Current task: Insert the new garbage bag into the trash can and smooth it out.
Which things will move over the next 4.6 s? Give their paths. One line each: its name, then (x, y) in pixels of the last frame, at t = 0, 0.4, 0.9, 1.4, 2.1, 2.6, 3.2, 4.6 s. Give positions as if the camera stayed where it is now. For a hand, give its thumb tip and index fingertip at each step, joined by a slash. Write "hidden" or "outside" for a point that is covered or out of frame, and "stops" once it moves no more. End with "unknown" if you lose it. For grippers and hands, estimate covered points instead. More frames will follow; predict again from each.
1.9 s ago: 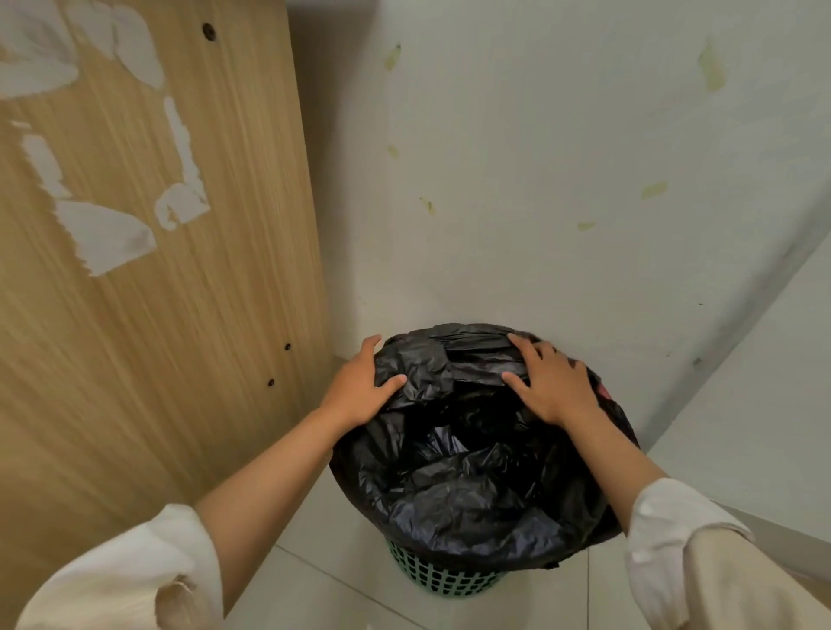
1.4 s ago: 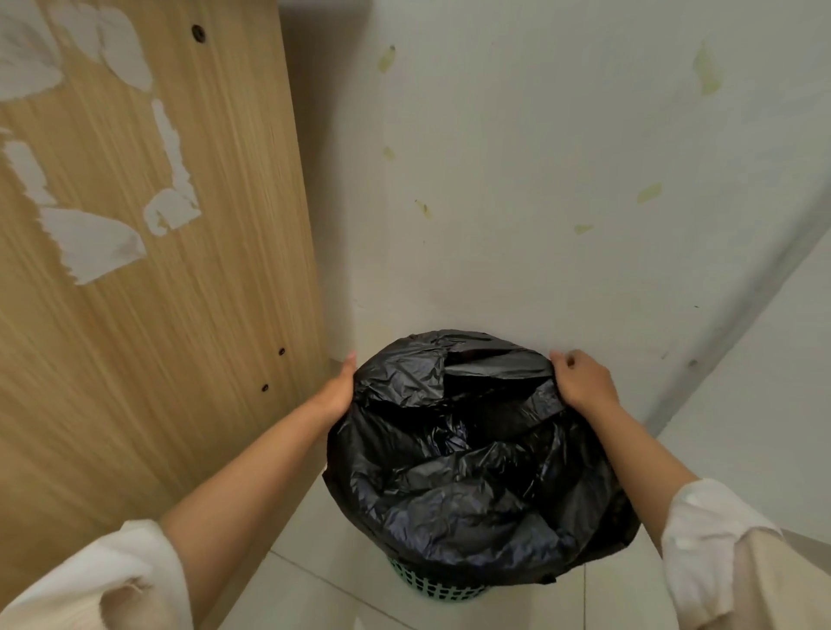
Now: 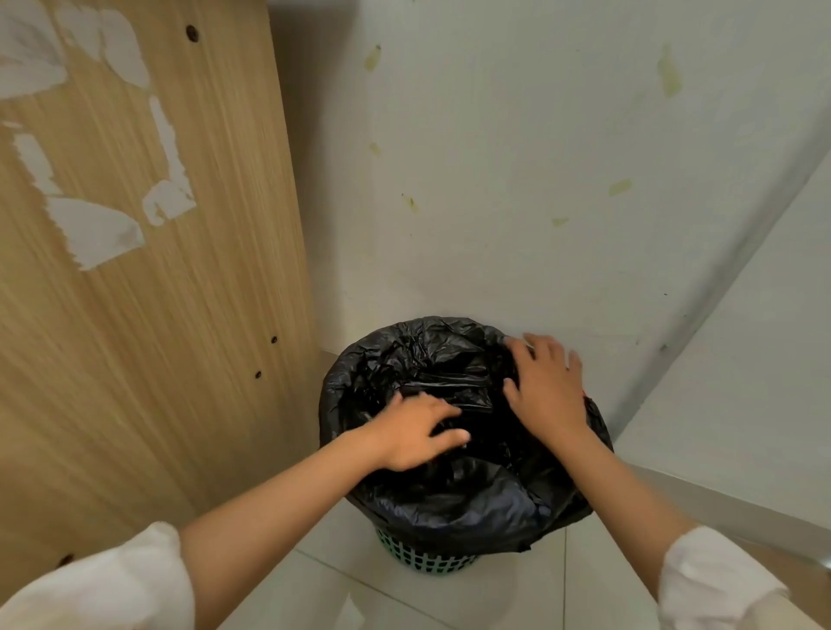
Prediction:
black garbage bag: (457, 435) (456, 436) (455, 441) (446, 438) (448, 432) (447, 466) (470, 458) (481, 458)
green plastic mesh trash can: (431, 551) (431, 551) (425, 560) (433, 553) (446, 495) (447, 515) (462, 505) (472, 497)
left hand: (465, 432)/(461, 407) (476, 456)/(474, 437) (339, 378)/(339, 388) (312, 455)/(334, 454) (339, 416)/(333, 379) (339, 452)/(336, 412) (346, 450)/(346, 408) (360, 437)/(366, 395)
right hand: (508, 379)/(509, 343) (539, 371)/(530, 393) (589, 421)/(552, 427) (565, 435)/(552, 436) (565, 436)/(580, 384) (545, 445)/(586, 396) (402, 487)/(394, 481) (427, 420)/(444, 389)

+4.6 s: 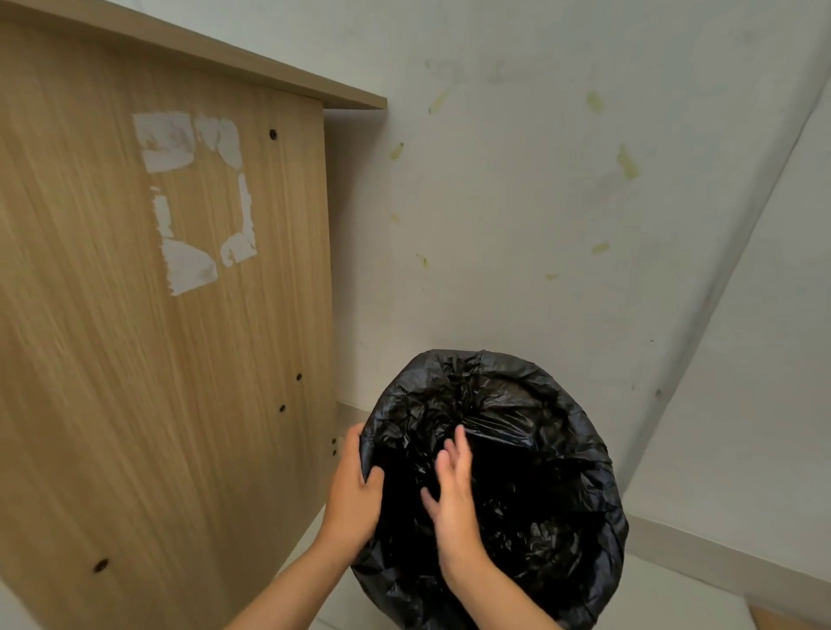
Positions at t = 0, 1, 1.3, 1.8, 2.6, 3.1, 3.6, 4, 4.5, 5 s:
black garbage bag: (491, 487) (481, 482) (484, 484) (492, 483) (498, 495) (497, 488) (500, 484) (479, 479) (456, 471) (453, 470)
green plastic mesh trash can: (483, 530) (477, 521) (480, 525) (480, 518) (483, 525) (479, 511) (484, 505) (473, 528) (445, 591) (456, 605)
left hand: (376, 465)/(383, 423) (370, 465)/(379, 426) (370, 464)/(380, 426) (373, 464)/(384, 426) (379, 465)/(393, 428) (378, 461)/(392, 426) (379, 464)/(394, 427) (368, 450)/(376, 419) (370, 410)/(356, 419) (373, 538)/(391, 530)
right hand: (439, 448)/(454, 422) (508, 483)/(495, 433) (453, 504)/(442, 474) (442, 490)/(439, 488) (443, 506)/(444, 476) (443, 544)/(445, 550) (447, 538)/(431, 491) (444, 503)/(431, 502) (450, 454)/(449, 468) (464, 491)/(467, 477)

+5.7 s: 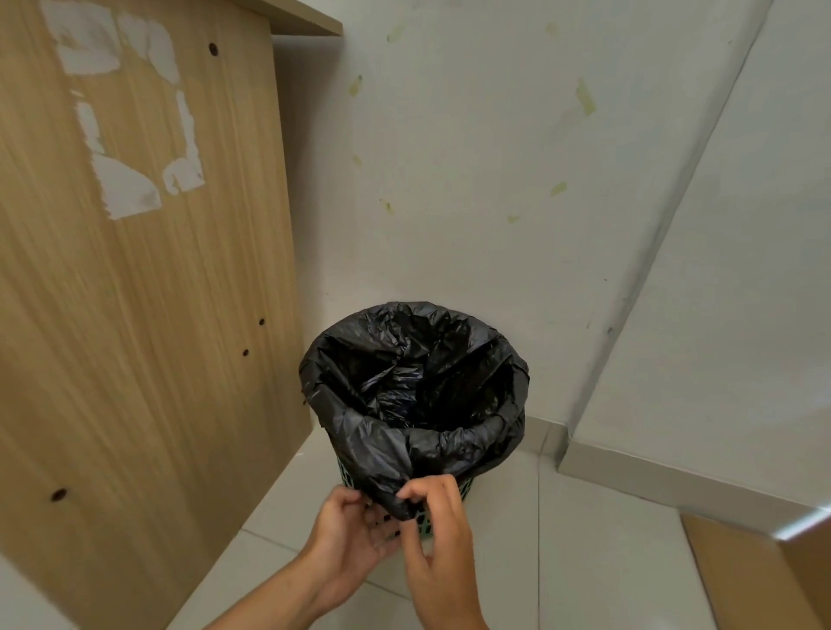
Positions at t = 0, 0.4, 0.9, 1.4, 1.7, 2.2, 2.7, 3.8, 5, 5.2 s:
black garbage bag: (414, 396) (416, 393) (416, 394) (416, 389) (416, 389) (415, 389) (416, 386) (406, 383) (379, 372) (386, 372)
green plastic mesh trash can: (409, 498) (409, 498) (409, 498) (409, 498) (409, 498) (409, 498) (409, 498) (404, 485) (382, 470) (383, 472)
left hand: (367, 493)/(405, 493) (415, 496)/(429, 487) (408, 482)/(400, 489) (421, 482)/(410, 483) (418, 480)/(419, 479) (416, 481)/(419, 474) (415, 456)/(423, 450) (385, 429)/(384, 419) (318, 403)/(324, 404) (309, 387)/(312, 394)
right hand: (409, 512)/(395, 499) (421, 483)/(432, 493) (447, 487)/(448, 477) (436, 489)/(441, 484) (421, 483)/(416, 483) (423, 474)/(410, 472) (426, 467)/(425, 455) (438, 455)/(445, 443) (449, 454)/(445, 441) (468, 430)/(462, 424)

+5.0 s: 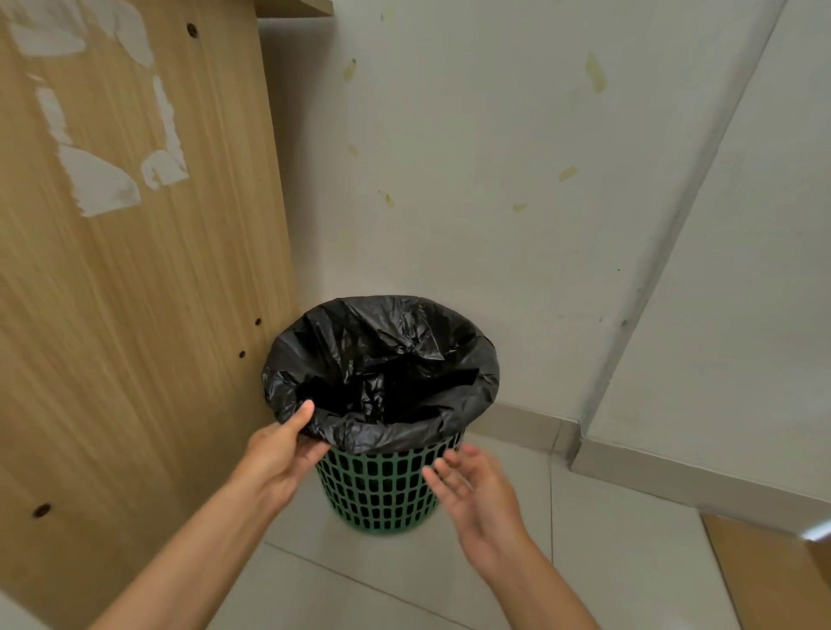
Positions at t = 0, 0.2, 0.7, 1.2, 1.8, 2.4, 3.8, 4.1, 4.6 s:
black garbage bag: (380, 373) (387, 373) (381, 375) (372, 372) (370, 376) (365, 371) (382, 373) (407, 378) (414, 377)
green plastic mesh trash can: (383, 479) (385, 481) (385, 481) (385, 479) (383, 482) (381, 477) (384, 478) (407, 486) (417, 485)
left hand: (317, 406)/(323, 407) (307, 390)/(310, 397) (379, 490)/(379, 476) (376, 444)/(370, 449) (365, 461)/(369, 443) (354, 435)/(352, 426) (315, 405)/(314, 393) (323, 390)/(331, 377) (317, 354)/(308, 356)
right hand: (456, 459)/(451, 445) (475, 432)/(469, 426) (445, 429)/(450, 428) (433, 429)/(440, 431) (457, 419)/(441, 424) (424, 433)/(422, 414) (430, 445)/(428, 431) (510, 417)/(486, 430) (503, 428)/(496, 418)

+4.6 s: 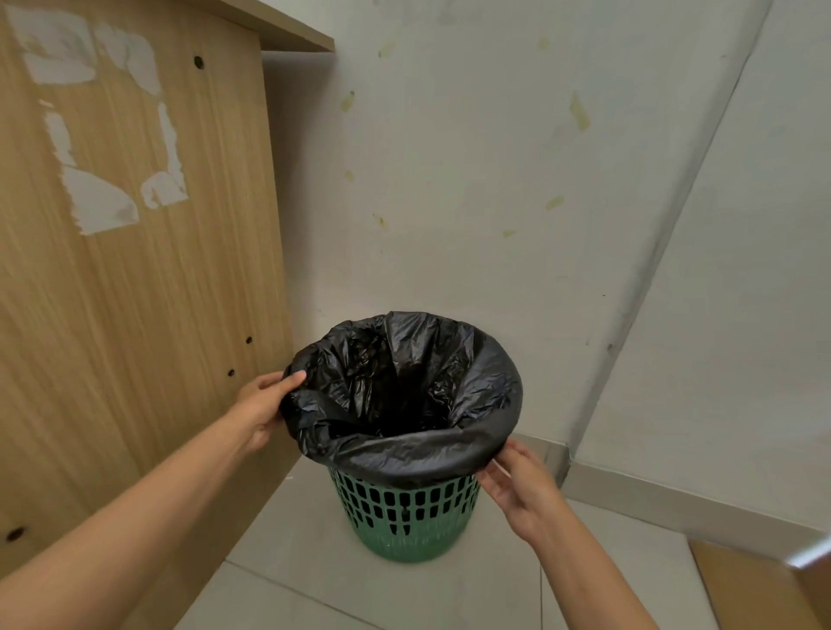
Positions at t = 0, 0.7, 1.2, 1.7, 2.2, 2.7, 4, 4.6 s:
black garbage bag: (404, 397) (396, 394) (392, 399) (387, 395) (381, 395) (369, 391) (369, 392) (376, 392)
green plastic mesh trash can: (405, 508) (401, 505) (393, 512) (388, 507) (384, 506) (372, 501) (366, 503) (379, 512)
left hand: (307, 373)/(298, 375) (386, 469)/(360, 471) (355, 481)/(352, 471) (355, 461)/(352, 447) (332, 465)/(331, 450) (325, 436)/(321, 426) (285, 424)/(220, 399) (452, 442)/(447, 432)
right hand: (491, 450)/(485, 440) (490, 435)/(477, 425) (475, 452)/(478, 443) (457, 436)/(452, 434) (453, 449)/(450, 440) (440, 420)/(433, 425) (402, 453)/(417, 427) (436, 480)/(424, 445)

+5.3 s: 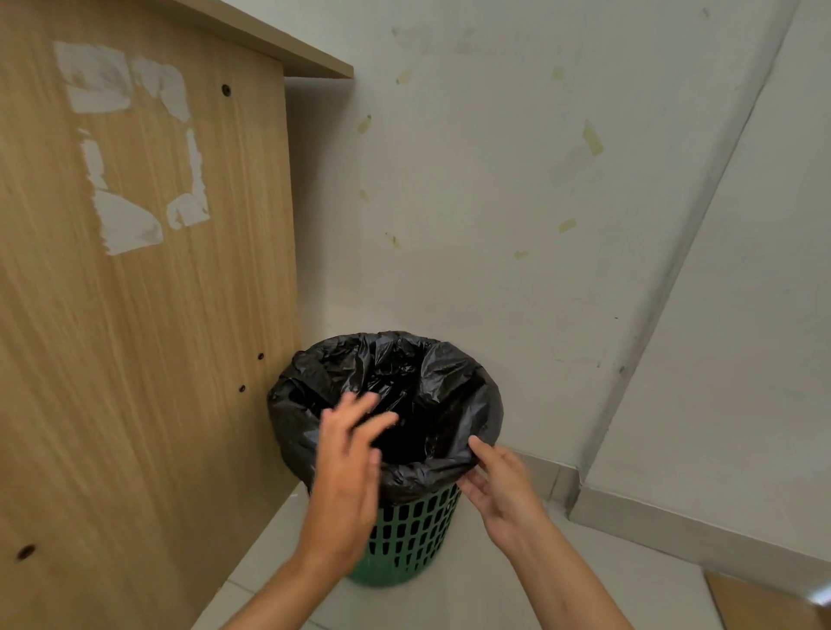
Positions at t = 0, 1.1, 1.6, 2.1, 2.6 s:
green plastic mesh trash can: (391, 526) (384, 528) (384, 526) (383, 526) (380, 511)
left hand: (375, 447)/(389, 411) (302, 487)/(315, 479) (304, 462)/(313, 460) (311, 442)/(317, 442) (310, 448)/(315, 442)
right hand: (469, 437)/(468, 444) (468, 445)/(471, 447) (467, 445)/(470, 447) (471, 444)/(496, 429) (468, 448)/(479, 433)

